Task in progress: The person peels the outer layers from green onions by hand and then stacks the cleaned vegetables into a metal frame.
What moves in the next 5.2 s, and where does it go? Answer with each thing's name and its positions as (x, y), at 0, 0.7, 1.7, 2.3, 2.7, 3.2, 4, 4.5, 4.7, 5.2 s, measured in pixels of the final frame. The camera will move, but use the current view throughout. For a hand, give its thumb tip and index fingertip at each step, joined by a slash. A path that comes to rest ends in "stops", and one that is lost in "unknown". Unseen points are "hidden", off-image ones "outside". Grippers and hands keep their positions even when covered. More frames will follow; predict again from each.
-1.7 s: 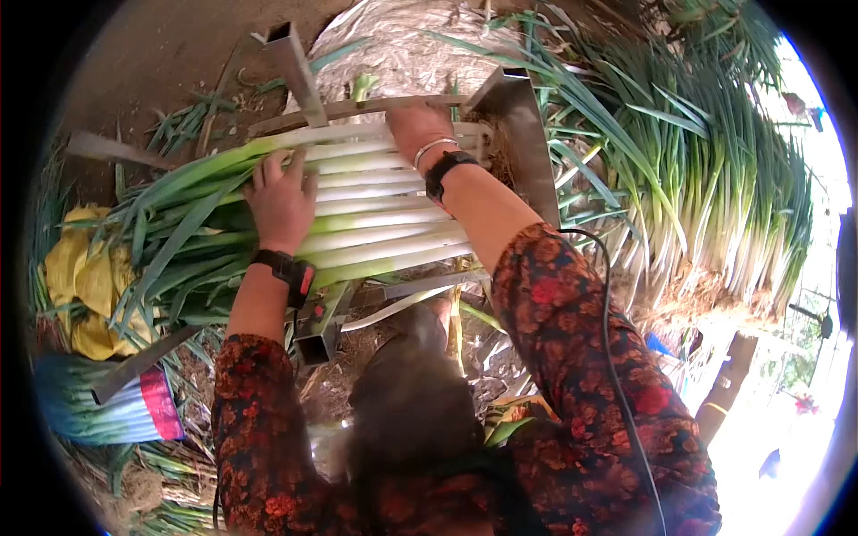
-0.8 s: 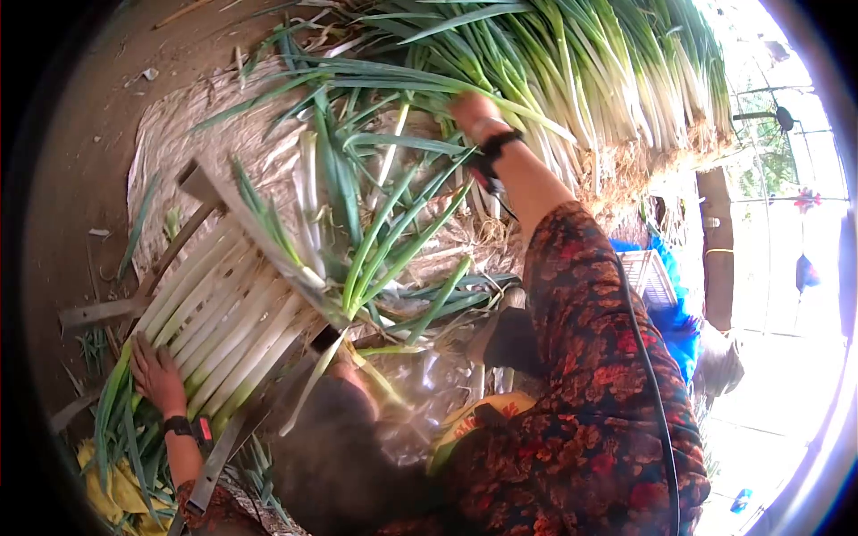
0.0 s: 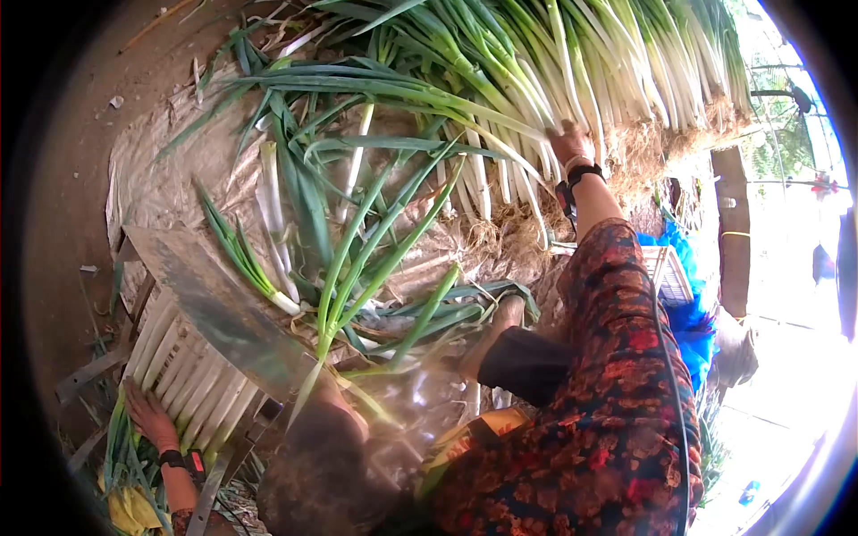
small bunch of green onions: (476, 118) (378, 237) (322, 382) (305, 467) (164, 510) (156, 439) (203, 455) (200, 443) (197, 454) hidden
left hand: (147, 393)/(130, 378) (132, 410)/(122, 394) (289, 474)/(296, 426) (175, 526)/(192, 484) unknown
right hand: (543, 131)/(564, 123) (404, 323)/(409, 312) outside outside outside (222, 413)/(209, 390) (251, 382)/(248, 363) (247, 387)/(252, 374) (257, 416)/(243, 398) (396, 349)/(399, 344)

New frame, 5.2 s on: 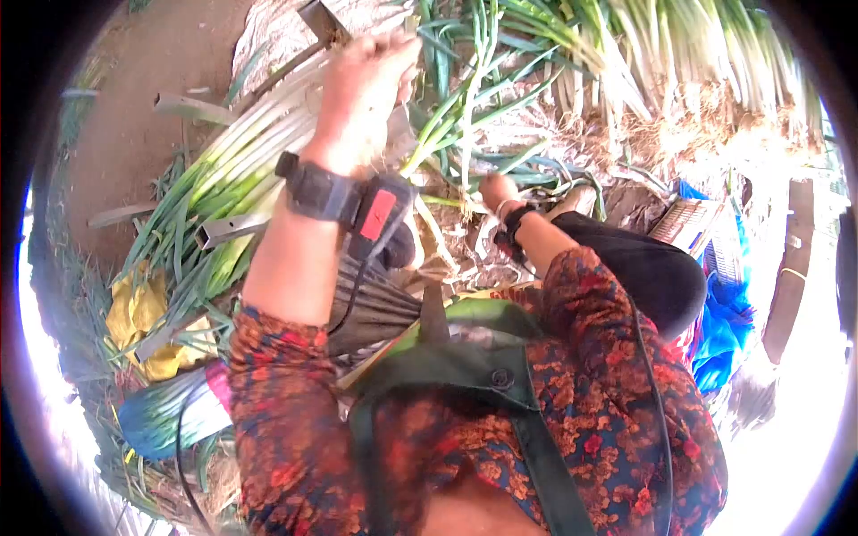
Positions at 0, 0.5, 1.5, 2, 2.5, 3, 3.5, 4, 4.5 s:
bunch of green onions with loose skins: (432, 137) (432, 137) (435, 137) (441, 78) (444, 126) (472, 82) (567, 61) (452, 54) (388, 54)
left hand: (404, 36)/(412, 35) (350, 16)/(362, 12) (382, 5)/(391, 5) outside/(381, 2) (369, 7)/(374, 4) outside outside/(500, 26) outside outside
right hand: (477, 189)/(480, 188) (420, 178)/(430, 183) (405, 193)/(410, 192) (449, 124)/(451, 122) (469, 188)/(473, 180) (534, 155)/(538, 139) (617, 208)/(599, 160) (526, 161)/(520, 136) (567, 189)/(568, 172)

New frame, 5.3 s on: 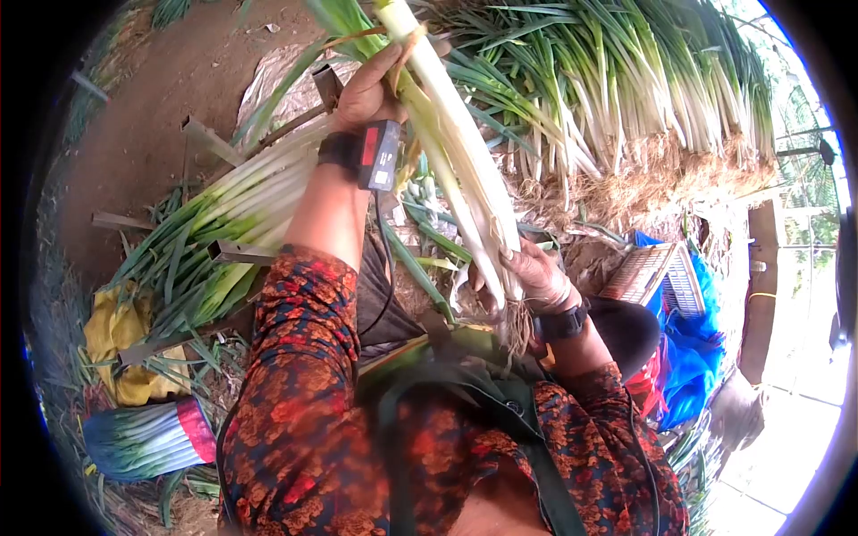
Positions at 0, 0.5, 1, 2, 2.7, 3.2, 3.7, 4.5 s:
bunch of green onions with loose skins: (436, 121) (437, 132) (437, 126) (445, 132) (450, 149) (423, 132) (398, 109) (396, 129)
strip of white onion skin: hidden hidden hidden hidden (483, 220) (492, 271) (550, 245) hidden
left hand: (389, 41)/(423, 31) (432, 66)/(437, 67) (442, 84)/(452, 81) (440, 75)/(439, 63) (457, 92)/(462, 88) (405, 59)/(416, 53) (347, 49)/(343, 49) (373, 63)/(366, 65)
right hand: (501, 251)/(476, 251) (475, 207)/(472, 204) (481, 212)/(476, 220) (492, 187)/(479, 194) (482, 182)/(473, 181) (514, 275)/(513, 269) (561, 188)/(564, 192) (455, 163)/(458, 156)

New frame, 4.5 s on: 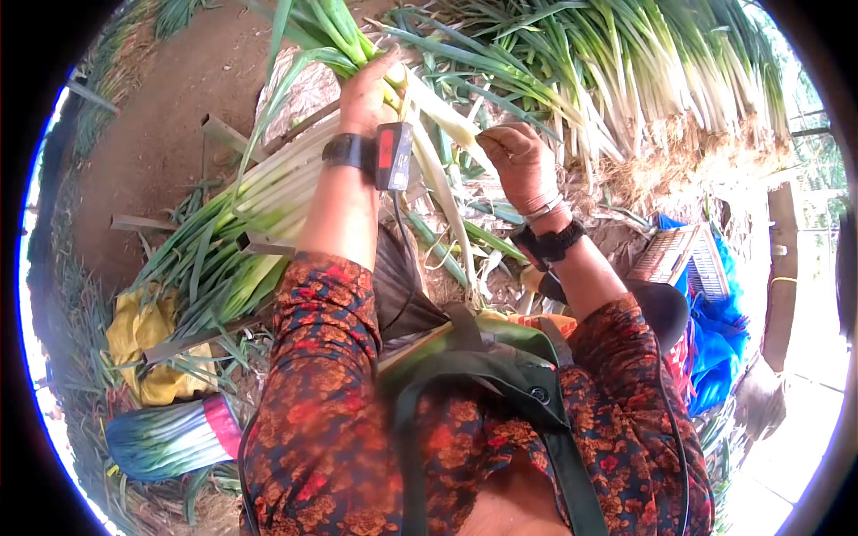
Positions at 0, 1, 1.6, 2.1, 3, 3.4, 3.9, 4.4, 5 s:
bunch of green onions with loose skins: (422, 114) (416, 113) (424, 108) (429, 134) (688, 200) (724, 195) (698, 152) (302, 41) (285, 211)
left hand: (395, 50)/(388, 53) (363, 51)/(368, 59) (359, 42)/(361, 47) (366, 47)/(362, 50) (571, 202)/(575, 137) (660, 267)/(678, 148) (662, 153)/(652, 135) (72, 143)/(80, 123) (269, 225)/(260, 216)
right hand: (483, 145)/(485, 138) (530, 164)/(533, 161) (540, 168)/(548, 140) (461, 264)/(482, 205) (817, 241)/(818, 213) unknown

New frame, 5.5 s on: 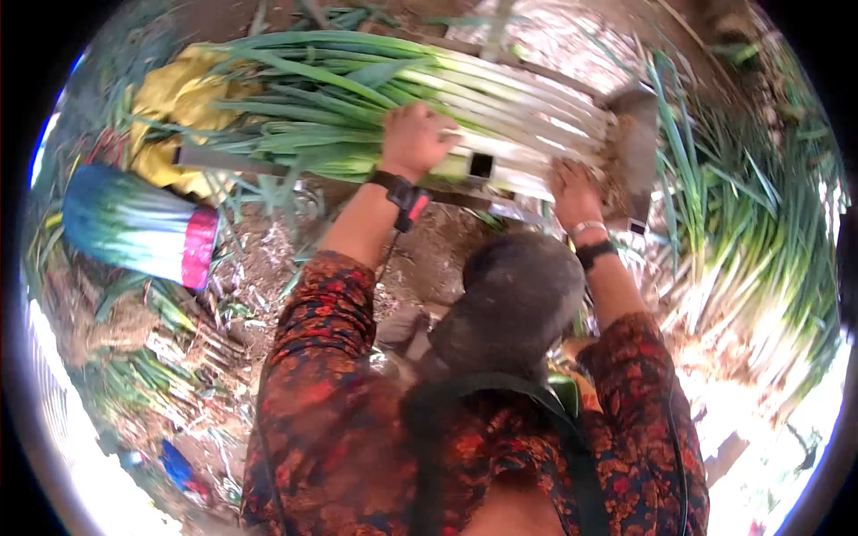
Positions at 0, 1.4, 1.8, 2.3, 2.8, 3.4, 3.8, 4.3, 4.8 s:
bunch of green onions with loose skins: (463, 134) (454, 140) (520, 161) hidden hidden hidden hidden hidden hidden
thick green onion: hidden hidden hidden (753, 308) (735, 275) (685, 241) (654, 224) stops
large bunch of green onions: hidden hidden hidden hidden (758, 312) (758, 312) (758, 312) (751, 303) (743, 300)
left hand: (456, 140)/(451, 129) (317, 126)/(308, 128) (503, 16)/(483, 10) (704, 289)/(704, 282) (711, 298)/(708, 295) (708, 312)/(709, 309) (710, 310)/(710, 305) (709, 311)/(709, 311) (708, 316)/(710, 312)
right hand: (552, 181)/(553, 164) (559, 187)/(562, 175) (568, 199)/(572, 188) (643, 301)/(639, 304) (689, 280)/(695, 283) (629, 295)/(631, 296) (702, 303)/(706, 300) (693, 311)/(692, 312) (688, 309)/(688, 310)

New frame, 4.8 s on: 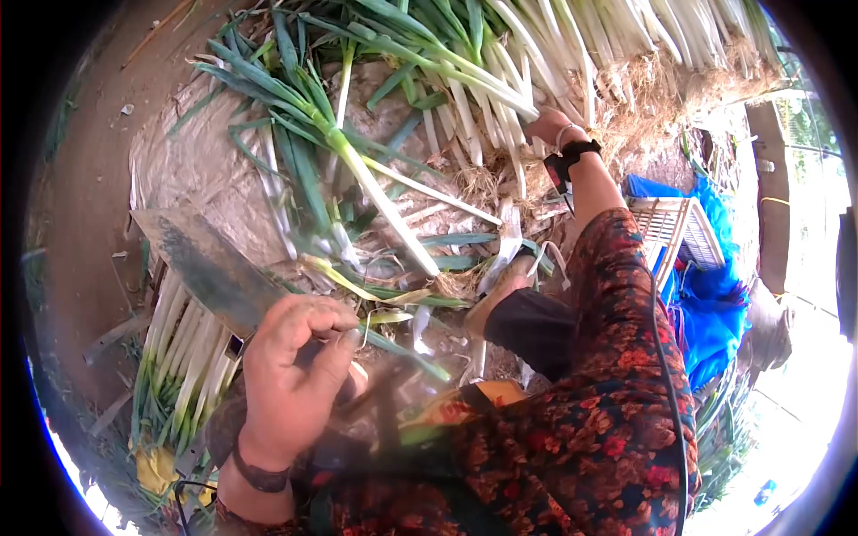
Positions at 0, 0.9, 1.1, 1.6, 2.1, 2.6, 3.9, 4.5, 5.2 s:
large bunch of green onions: (483, 86) (428, 116) (398, 114) outside hidden hidden (149, 437) (144, 456) (144, 439)
left hand: (349, 338)/(346, 326) (311, 364)/(305, 349) (305, 363)/(294, 353) (293, 307)/(302, 291) (395, 357)/(473, 311) (430, 392)/(470, 357) (174, 433)/(184, 429) (190, 374)/(172, 354) (143, 389)/(148, 391)
right hand: (526, 132)/(533, 126) (478, 170)/(511, 160) (458, 177)/(481, 168) (508, 221)/(502, 212) (528, 511)/(534, 483) outside/(523, 512) (191, 295)/(184, 279) (189, 345)/(189, 311) (189, 351)/(186, 319)

